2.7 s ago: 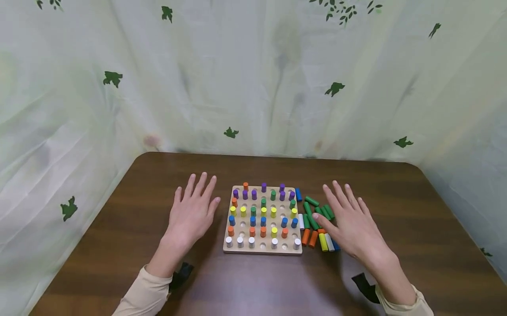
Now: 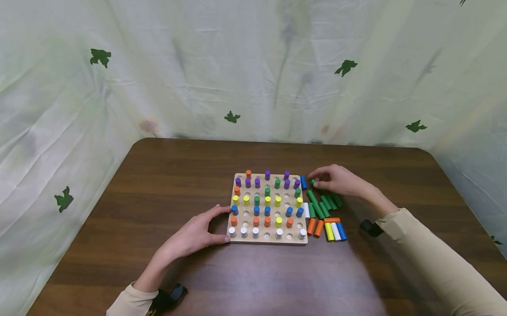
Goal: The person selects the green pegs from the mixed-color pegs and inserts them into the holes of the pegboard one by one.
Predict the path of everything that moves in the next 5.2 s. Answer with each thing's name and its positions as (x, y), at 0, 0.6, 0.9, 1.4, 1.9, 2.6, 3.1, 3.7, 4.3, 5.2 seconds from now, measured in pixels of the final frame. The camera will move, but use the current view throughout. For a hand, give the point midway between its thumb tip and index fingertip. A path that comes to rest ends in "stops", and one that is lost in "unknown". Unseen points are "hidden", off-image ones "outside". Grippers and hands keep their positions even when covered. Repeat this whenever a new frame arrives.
green peg: (314, 184) (305, 172) (298, 173) stops
green peg: (337, 201) (337, 201) (337, 201) (337, 201) (337, 201) (344, 199) (340, 194) (336, 190) (333, 185) (320, 176)
right hand: (304, 182) (295, 171) (290, 171) (288, 176) (301, 174) (332, 191) (332, 194) (328, 189) (324, 184) (311, 173)

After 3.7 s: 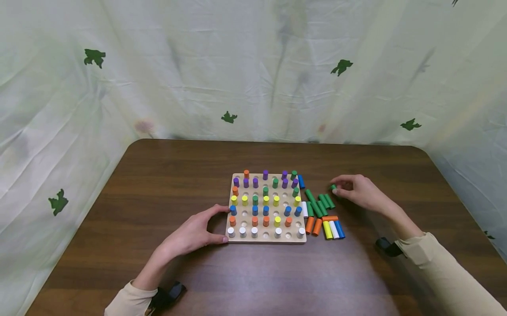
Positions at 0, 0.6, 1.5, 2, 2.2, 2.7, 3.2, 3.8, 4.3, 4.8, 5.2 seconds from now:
green peg: (334, 189) (330, 183) (318, 175) (308, 172) (304, 169) (296, 167) (289, 167) (281, 166) (275, 169) stops
right hand: (325, 188) (321, 183) (309, 172) (301, 169) (298, 168) (290, 166) (284, 166) (275, 166) (269, 169) (268, 173) (268, 175)

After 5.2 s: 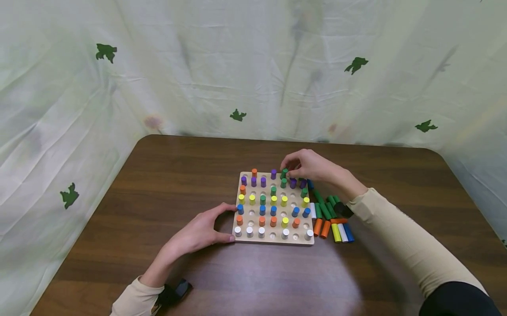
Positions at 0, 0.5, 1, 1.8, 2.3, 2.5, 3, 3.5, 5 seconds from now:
right hand: (277, 174) (277, 174) (290, 171) (316, 183) (324, 193) (327, 194) (328, 198) (327, 197) (326, 188)

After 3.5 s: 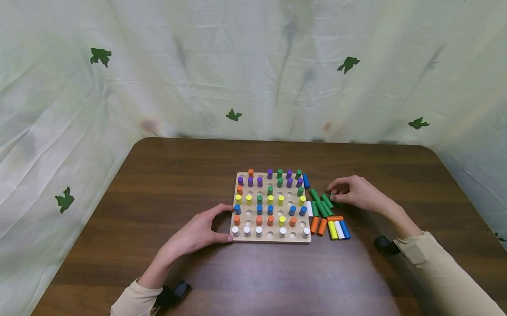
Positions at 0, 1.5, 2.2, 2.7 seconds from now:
green peg: (333, 197) (330, 192) (321, 186) (312, 186)
right hand: (322, 195) (321, 186) (314, 183) (305, 183)

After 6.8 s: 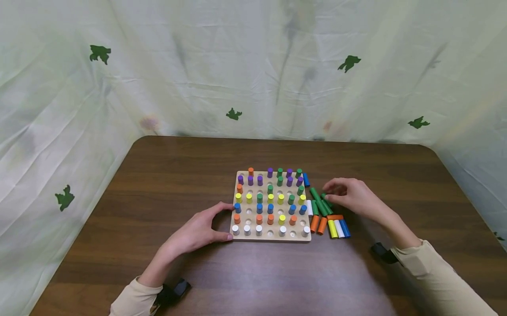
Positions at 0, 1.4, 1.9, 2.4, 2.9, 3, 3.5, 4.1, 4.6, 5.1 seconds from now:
green peg: (326, 198) (319, 189) (311, 185) (304, 184) (297, 185) (296, 185) (293, 187) stops
right hand: (317, 195) (312, 187) (303, 184) (298, 183) (291, 185) (290, 185) (287, 187) (285, 190) (284, 190) (288, 187)

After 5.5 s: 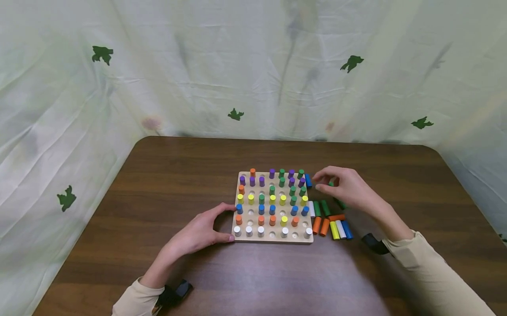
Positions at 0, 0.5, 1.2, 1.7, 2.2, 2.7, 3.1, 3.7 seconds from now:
green peg: (329, 186) (332, 187) (328, 185) (327, 185) (323, 182) (317, 175) (308, 171) (290, 175)
right hand: (308, 185) (325, 187) (318, 185) (317, 185) (313, 182) (308, 177) (299, 172) (283, 176)

